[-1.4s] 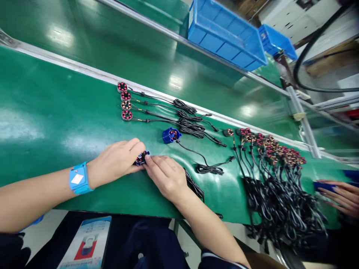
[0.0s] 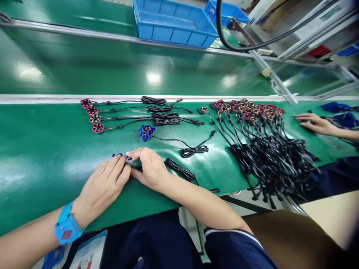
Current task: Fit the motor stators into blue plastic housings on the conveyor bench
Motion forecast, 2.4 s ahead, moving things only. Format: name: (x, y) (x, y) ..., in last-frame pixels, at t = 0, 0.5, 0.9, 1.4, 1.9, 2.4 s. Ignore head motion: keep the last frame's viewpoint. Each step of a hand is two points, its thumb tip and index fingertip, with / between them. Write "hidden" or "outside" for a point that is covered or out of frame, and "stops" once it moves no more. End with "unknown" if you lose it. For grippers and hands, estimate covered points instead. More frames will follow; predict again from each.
left hand: (120, 175)/(130, 165) (124, 169)/(117, 145) (118, 154)/(117, 137) (148, 141)/(146, 120) stops
right hand: (127, 167)/(130, 159) (133, 159)/(140, 141) (141, 142)/(148, 128) (145, 138)/(147, 128) (147, 138)/(145, 129) (118, 175)/(119, 159)

